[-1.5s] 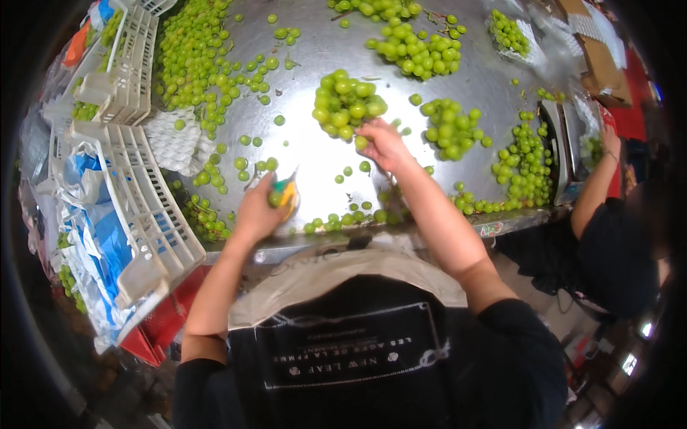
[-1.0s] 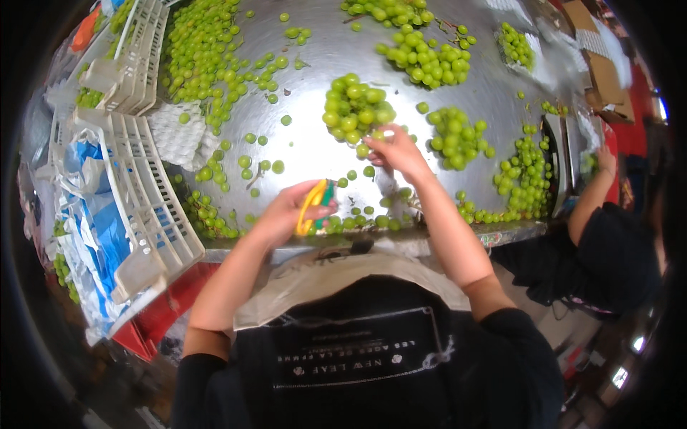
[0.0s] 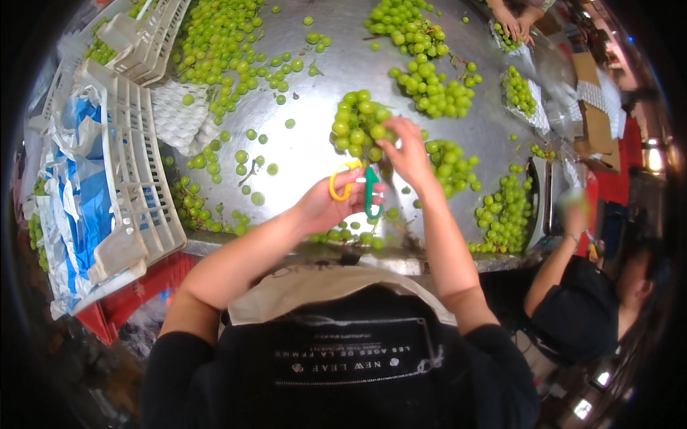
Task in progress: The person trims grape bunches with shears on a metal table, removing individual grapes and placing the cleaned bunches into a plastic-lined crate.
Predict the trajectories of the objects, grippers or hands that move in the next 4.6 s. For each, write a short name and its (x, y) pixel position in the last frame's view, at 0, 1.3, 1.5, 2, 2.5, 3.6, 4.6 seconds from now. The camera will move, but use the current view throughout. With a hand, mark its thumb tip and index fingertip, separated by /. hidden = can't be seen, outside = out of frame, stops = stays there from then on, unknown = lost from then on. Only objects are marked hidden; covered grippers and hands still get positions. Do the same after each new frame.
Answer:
yellow and green handled shears: (357, 184) (359, 166) (358, 162) (353, 165) (349, 166) (314, 202) (308, 197)
left hand: (358, 171)/(370, 176) (348, 151)/(360, 156) (344, 148)/(355, 150) (352, 146)/(351, 152) (351, 147)/(350, 151) (308, 209)/(309, 194) unknown
right hand: (382, 142)/(387, 125) (379, 148)/(369, 158) (376, 142)/(361, 149) (364, 136)/(350, 142) (364, 137)/(349, 144) (371, 136)/(372, 125) (425, 120)/(439, 92)

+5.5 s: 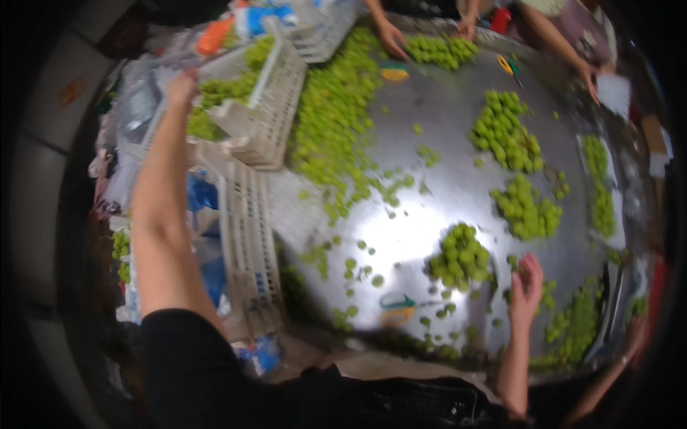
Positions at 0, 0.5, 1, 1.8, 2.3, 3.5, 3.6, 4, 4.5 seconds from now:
yellow and green handled shears: (403, 307) (403, 307) (403, 307) (390, 306) (434, 296) (450, 271) (445, 267) (413, 321) (406, 321)
small green grape sprig: hidden hidden hidden hidden hidden (448, 284) (450, 291) (463, 309) (385, 176)
left hand: (192, 70)/(195, 69) (432, 265)/(433, 250) (415, 279)/(412, 273) (388, 314)/(386, 296) (423, 293)/(420, 283) (448, 282)/(441, 276) (443, 279)/(437, 273) (412, 320)/(409, 307) (377, 161)/(387, 160)
right hand: (515, 277)/(523, 259) (465, 291)/(474, 286) (469, 281)/(473, 273) (462, 291)/(460, 291) (451, 282)/(449, 280) (451, 285)/(449, 284) (455, 289)/(452, 288) (471, 309)/(470, 307) (468, 281)/(483, 255)

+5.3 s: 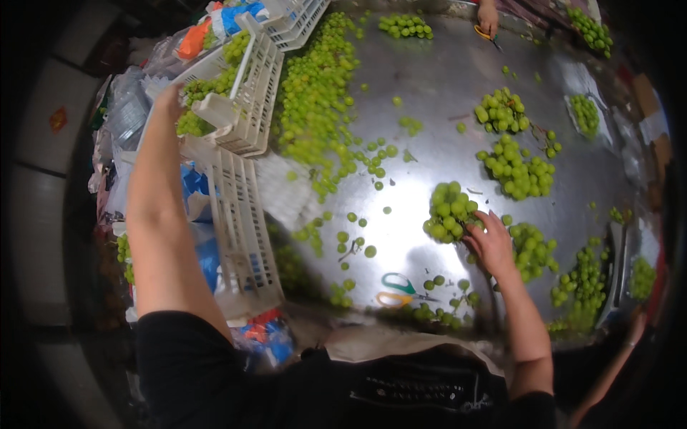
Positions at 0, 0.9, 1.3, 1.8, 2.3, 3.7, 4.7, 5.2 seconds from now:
compact green grape bunch: (451, 211) (478, 239) (494, 268) (541, 283) (578, 233) hidden (566, 231) (566, 231)
large green grape bunch: hidden hidden hidden hidden hidden (137, 236) (106, 210) (402, 155)
left hand: (179, 84)/(174, 88) (434, 196)/(486, 217) (441, 271)/(479, 233) (466, 374)/(491, 295) (405, 355)/(408, 313) (114, 237)/(115, 236) (21, 228)/(22, 200) (388, 158)/(398, 151)
right hand: (469, 238)/(472, 227) (509, 196)/(502, 195) (534, 292)/(527, 238) (573, 282)/(559, 262) (596, 221)/(584, 217) (460, 240)/(477, 207) (395, 255)/(405, 224) (429, 298)/(432, 280)

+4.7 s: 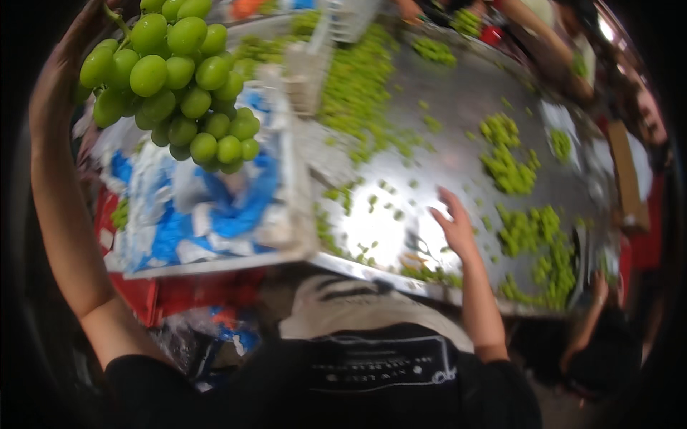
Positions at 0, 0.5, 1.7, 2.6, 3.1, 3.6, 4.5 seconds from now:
yellow and green handled shears: (424, 255) (424, 255) (414, 256) (456, 250) (459, 252) (447, 241) (446, 241)
large green grape bunch: (172, 86) (442, 142) (445, 193) stops
right hand: (432, 213)/(440, 191) (447, 260)/(445, 249) (470, 236)/(478, 226) (471, 232)/(469, 232) stops

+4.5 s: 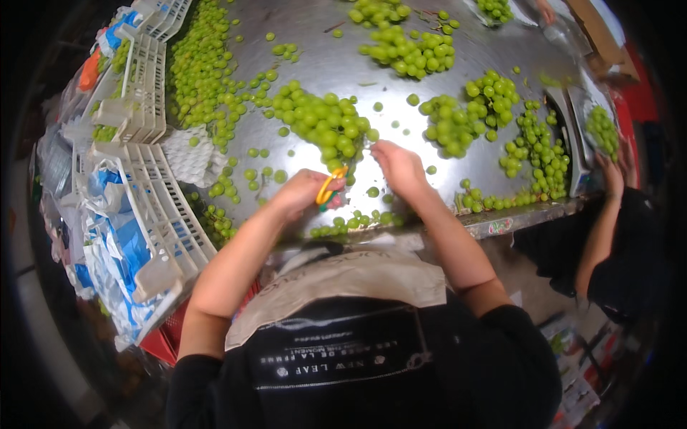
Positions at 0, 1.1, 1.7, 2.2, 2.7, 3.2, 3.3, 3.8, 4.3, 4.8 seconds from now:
yellow and green handled shears: (333, 186) (287, 195) (292, 195) (309, 192) (310, 189) (319, 174) (320, 171) (328, 176) (282, 202) (287, 207)
large green grape bunch: (324, 120) (323, 124) (320, 124) (324, 124) (329, 133) (326, 131) (326, 131) (326, 133) (341, 134) (390, 156)
left hand: (344, 182)/(343, 190) (298, 197)/(302, 195) (302, 194)/(304, 194) (320, 193)/(321, 196) (323, 189)/(317, 203) (332, 159)/(339, 179) (333, 155)/(341, 175) (341, 165)/(344, 184) (319, 197)/(315, 189) (373, 189)/(359, 151)
right hand: (380, 150)/(378, 147) (359, 156)/(361, 144) (360, 150)/(363, 142) (347, 145)/(340, 124) (367, 151)/(357, 134) (367, 152)/(357, 135) (367, 153)/(357, 136) (366, 154)/(357, 136) (383, 136)/(387, 111) (398, 129)/(380, 133)

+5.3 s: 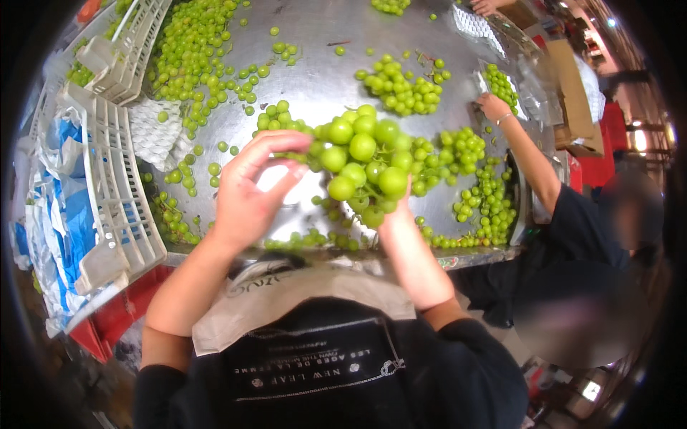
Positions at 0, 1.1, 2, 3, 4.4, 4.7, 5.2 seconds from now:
large green grape bunch: (363, 161) (328, 194) (279, 162) (333, 174) (325, 174) (309, 164) (300, 153)
left hand: (302, 169)/(308, 139) (307, 162)/(325, 130) (243, 129)/(287, 128) (312, 144)/(322, 119) (295, 145)/(304, 120) (279, 130)/(296, 115) (265, 123)/(303, 126)
right hand: (388, 141)/(358, 127) (350, 153)/(310, 147) (364, 172)/(331, 174) (388, 147)/(326, 132) (369, 146)/(318, 137) (361, 144)/(313, 132) (359, 143)/(337, 122)

